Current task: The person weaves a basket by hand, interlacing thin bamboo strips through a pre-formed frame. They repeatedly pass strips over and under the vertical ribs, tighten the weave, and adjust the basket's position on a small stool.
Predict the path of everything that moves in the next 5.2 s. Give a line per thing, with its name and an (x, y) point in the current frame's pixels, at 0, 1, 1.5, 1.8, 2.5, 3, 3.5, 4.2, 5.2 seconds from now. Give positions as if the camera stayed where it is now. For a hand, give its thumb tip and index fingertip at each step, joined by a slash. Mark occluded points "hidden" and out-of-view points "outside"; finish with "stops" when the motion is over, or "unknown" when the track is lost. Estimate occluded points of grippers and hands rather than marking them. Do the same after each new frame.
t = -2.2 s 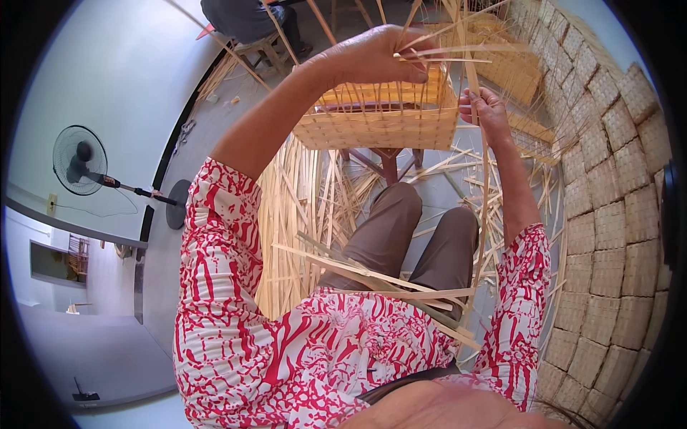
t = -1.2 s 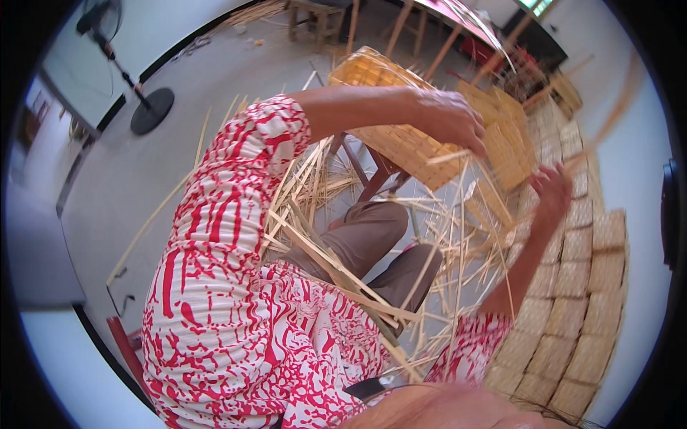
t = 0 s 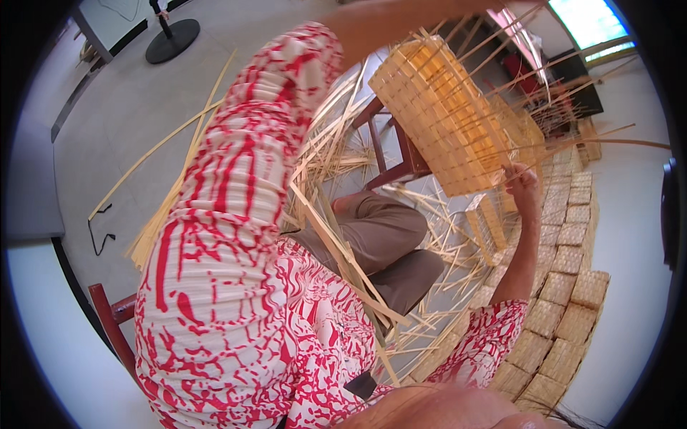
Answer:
long bamboo strip: (488, 123) (472, 103) (472, 110) (473, 110) (472, 117) (459, 128) (457, 133) (456, 108) (468, 120)
left hand: outside (406, 29)/(403, 28) (403, 30)/(400, 30) (404, 31)/(399, 31) (403, 33)/(396, 31) (392, 36)/(385, 32) (383, 29)/(381, 36) (384, 27)/(382, 31) (427, 58)/(439, 50)
right hand: (506, 166)/(505, 166) (514, 179)/(507, 170) (515, 181)/(509, 176) (515, 182)/(509, 179) (516, 180)/(511, 178) (506, 193)/(505, 188) (502, 195)/(503, 192) (511, 200)/(509, 199) (506, 196)/(504, 195)

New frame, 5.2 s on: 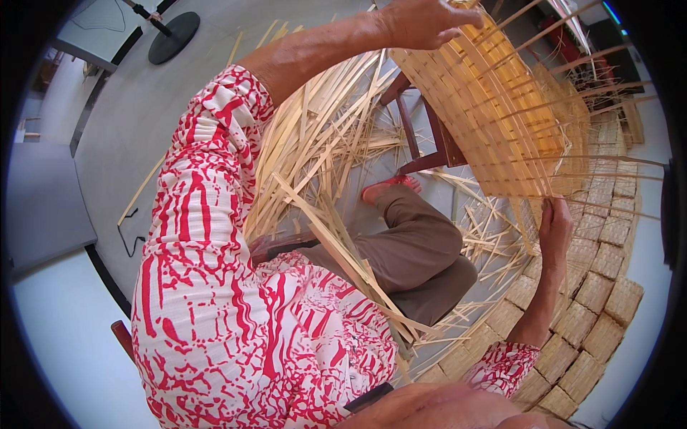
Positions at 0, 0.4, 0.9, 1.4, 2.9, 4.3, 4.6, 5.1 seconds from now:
long bamboo strip: (513, 110) (514, 113) (511, 115) (515, 115) (519, 136) (535, 191) stops
left hand: (460, 34)/(474, 25) (463, 29)/(458, 30) (458, 40)/(457, 39) (458, 52)/(461, 49) (482, 93)/(492, 88) (543, 179)/(537, 172) (536, 182)/(531, 175) (534, 175)/(529, 168)
right hand: (551, 201)/(549, 199) (549, 201)/(549, 198) (547, 208)/(547, 205) (553, 218)/(548, 212) (555, 208)/(551, 204) (533, 199)/(535, 188) (538, 206)/(537, 200) (534, 200)/(526, 206)

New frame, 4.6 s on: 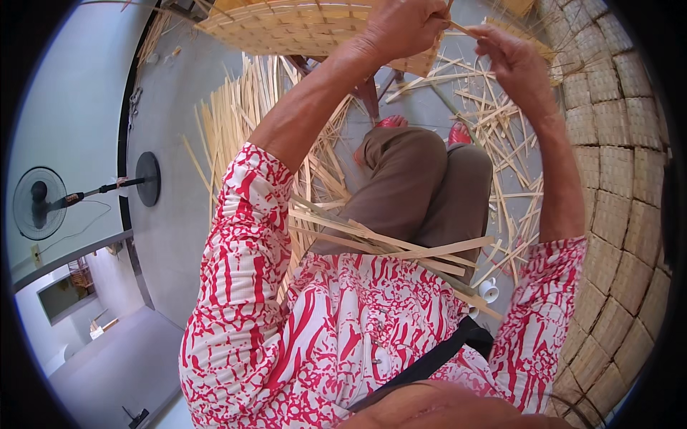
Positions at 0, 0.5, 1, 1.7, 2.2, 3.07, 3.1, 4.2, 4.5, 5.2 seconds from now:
woven bamboo basket: (322, 24) (333, 15) (351, 8) (318, 8) stops
long bamboo strip: (459, 28) (457, 23) (489, 49) (401, 60) (355, 3) outside outside (370, 123) (422, 204) (427, 258)
left hand: (447, 17)/(437, 15) (436, 14)/(425, 12) (464, 13)/(461, 6) (298, 37)/(304, 41) (211, 36)/(219, 32) (189, 26)/(194, 16) (189, 27)/(194, 18) (214, 102)/(224, 101) (301, 122)/(311, 106) (481, 289)/(516, 279)
right hand: (478, 36)/(473, 31) (474, 34)/(478, 47) (498, 70)/(497, 97) (500, 104)/(489, 104) (507, 32)/(504, 32) (498, 14)/(496, 8) (498, 14)/(496, 7) (529, 173)/(520, 160) (494, 234)/(489, 229) (477, 267)/(478, 251)

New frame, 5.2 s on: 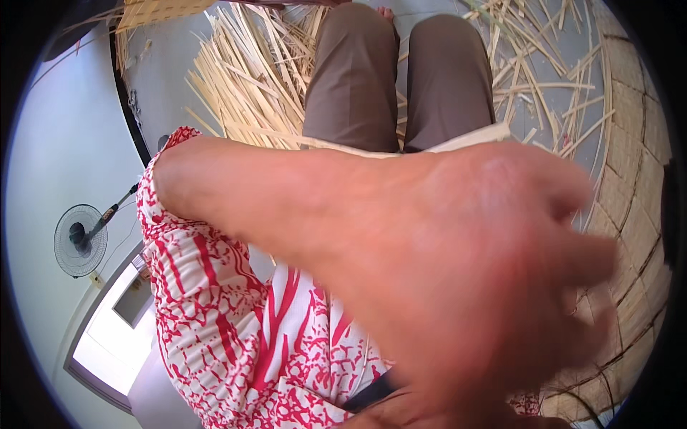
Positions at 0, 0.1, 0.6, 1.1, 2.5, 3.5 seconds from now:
long bamboo strip: (431, 183) (432, 195) (436, 257) (504, 232) (429, 223) (429, 223)
short bamboo strip: hidden hidden hidden hidden (537, 18) outside
left hand: (491, 232)/(539, 224) (448, 201)/(492, 181) (394, 270)/(382, 247) (377, 269)/(384, 259) (404, 107)/(414, 81) outside
right hand: (496, 190)/(496, 170) (507, 182)/(503, 162) (538, 64)/(534, 60) (533, 55)/(534, 43) (592, 34)/(579, 22) (573, 65)/(567, 59)

